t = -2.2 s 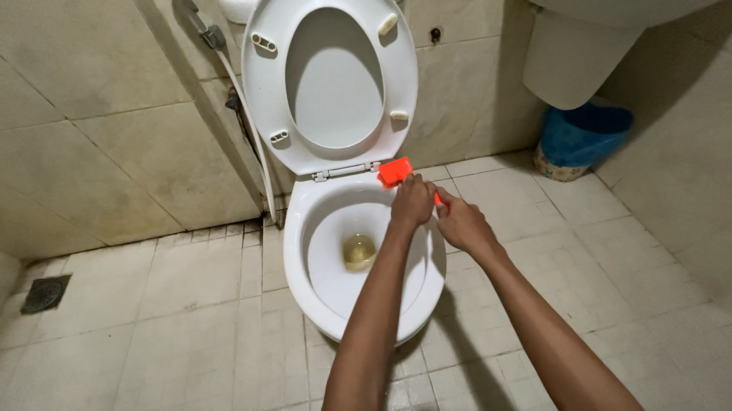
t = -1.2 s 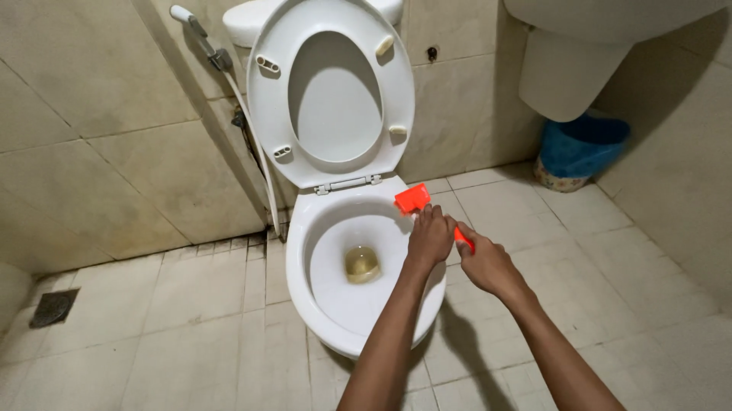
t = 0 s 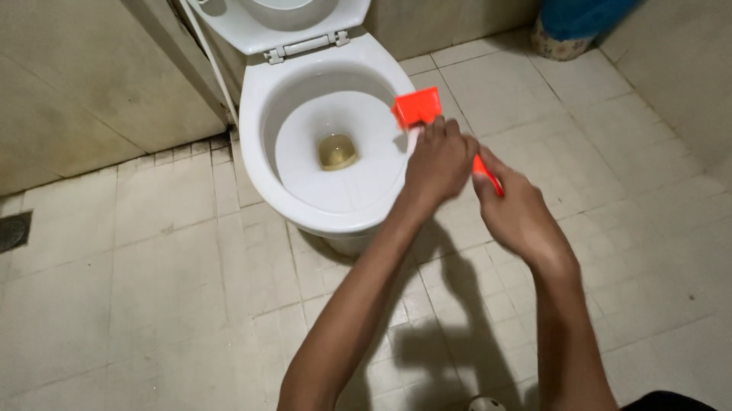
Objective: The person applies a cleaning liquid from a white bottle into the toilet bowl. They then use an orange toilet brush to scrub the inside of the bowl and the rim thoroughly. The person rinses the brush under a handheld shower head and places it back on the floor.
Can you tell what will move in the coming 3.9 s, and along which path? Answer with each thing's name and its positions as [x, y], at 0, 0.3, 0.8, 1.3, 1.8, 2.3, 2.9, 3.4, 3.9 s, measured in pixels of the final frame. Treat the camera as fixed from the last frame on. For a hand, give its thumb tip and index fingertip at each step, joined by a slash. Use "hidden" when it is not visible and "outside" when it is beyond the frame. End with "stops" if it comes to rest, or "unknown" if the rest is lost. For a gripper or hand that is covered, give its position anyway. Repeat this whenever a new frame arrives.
orange toilet brush: [444, 136] [452, 173] [426, 114] [440, 176] [403, 93] [440, 206] [415, 98] [445, 169] [419, 119]
left hand: [465, 152]/[460, 148] [474, 188]/[464, 183] [447, 125]/[441, 130] [465, 184]/[445, 163] [420, 101]/[409, 93] [466, 219]/[444, 192] [436, 106]/[421, 94] [471, 186]/[453, 170] [442, 125]/[423, 110]
right hand: [477, 174]/[480, 145] [488, 223]/[490, 191] [455, 156]/[458, 130] [478, 234]/[481, 206] [426, 132]/[430, 105] [469, 262]/[475, 234] [439, 141]/[443, 111] [478, 220]/[479, 192] [448, 158]/[451, 132]

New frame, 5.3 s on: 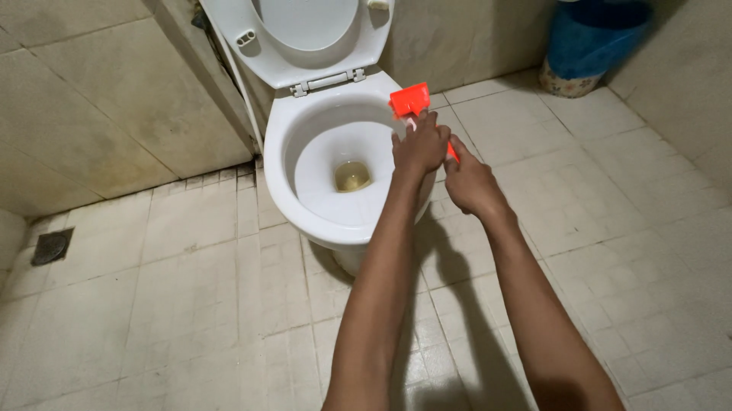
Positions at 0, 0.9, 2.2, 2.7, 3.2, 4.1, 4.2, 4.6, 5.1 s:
orange toilet brush: [427, 121] [450, 187] [443, 133] [454, 160] [449, 129] [445, 119] [441, 115] [461, 159] [470, 159]
left hand: [445, 129]/[433, 112] [470, 205]/[457, 179] [461, 143]/[447, 124] [477, 169]/[459, 151] [470, 138]/[455, 126] [468, 124]/[452, 114] [463, 129]/[456, 126] [489, 168]/[465, 151] [497, 169]/[472, 154]
right hand: [448, 158]/[452, 135] [472, 242]/[478, 215] [475, 175]/[474, 147] [490, 208]/[492, 179] [479, 167]/[476, 142] [477, 150]/[475, 131] [475, 145]/[471, 126] [501, 195]/[498, 164] [511, 203]/[511, 175]

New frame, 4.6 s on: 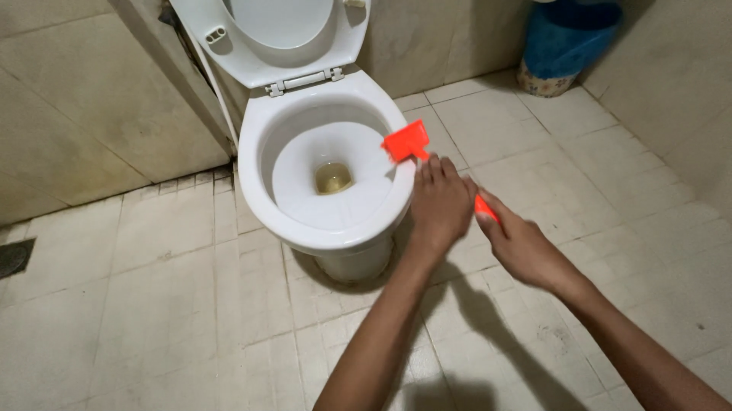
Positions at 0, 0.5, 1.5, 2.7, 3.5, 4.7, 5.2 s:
orange toilet brush: [438, 168] [446, 167] [455, 206] [417, 136] [391, 102] outside outside
left hand: [466, 176]/[442, 159] [474, 176]/[449, 161] [499, 222]/[464, 197] [441, 150]/[433, 143] [413, 113]/[397, 99] [187, 14]/[193, 41] [66, 35]/[91, 57]
right hand: [478, 205]/[474, 173] [488, 212]/[487, 184] [508, 259]/[510, 234] [450, 179]/[451, 155] [417, 138]/[420, 116] outside outside

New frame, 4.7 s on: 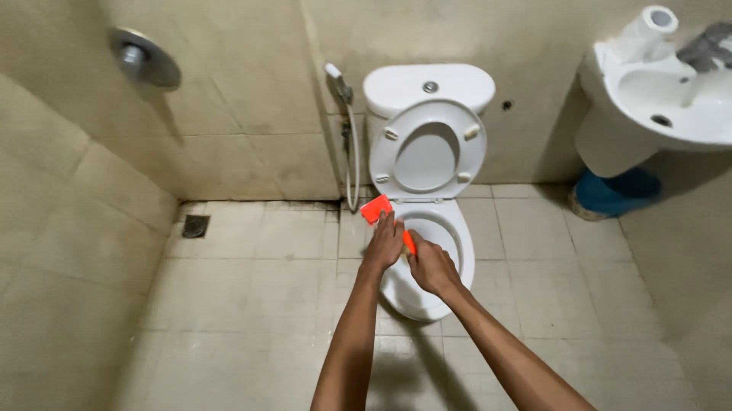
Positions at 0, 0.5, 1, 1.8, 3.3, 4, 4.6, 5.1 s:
orange toilet brush: [390, 223] [286, 185] [259, 124] [291, 152] [306, 211] [295, 198] stops
left hand: [399, 219]/[389, 211] [345, 211]/[339, 205] [321, 181]/[315, 177] [325, 205]/[324, 199] [334, 223]/[333, 218] [326, 217]/[324, 215] [326, 219]/[321, 213] [324, 215]/[315, 207]
right hand: [412, 253]/[408, 232] [342, 236]/[344, 217] [317, 197]/[323, 182] [313, 196]/[318, 189] [345, 222]/[339, 218] [325, 205]/[316, 192] [323, 206]/[315, 191] [319, 207]/[317, 190]

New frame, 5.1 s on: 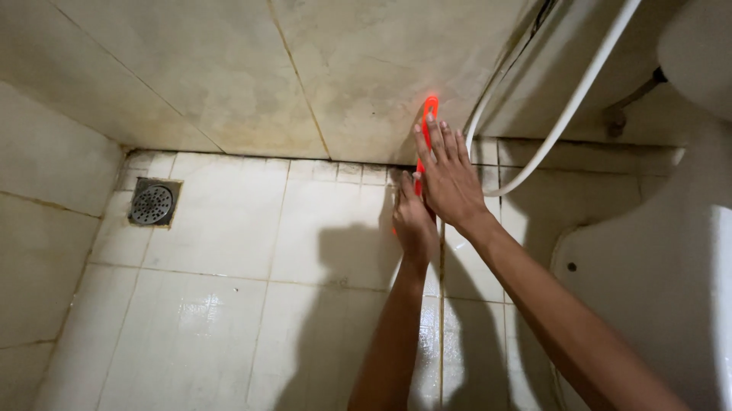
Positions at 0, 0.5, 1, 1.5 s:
orange toilet brush: [420, 176] [513, 249] stops
left hand: [424, 190]/[404, 169] [401, 167]/[380, 142] [429, 54]/outside unknown
right hand: [417, 172]/[420, 125] [435, 163]/[458, 111] outside unknown

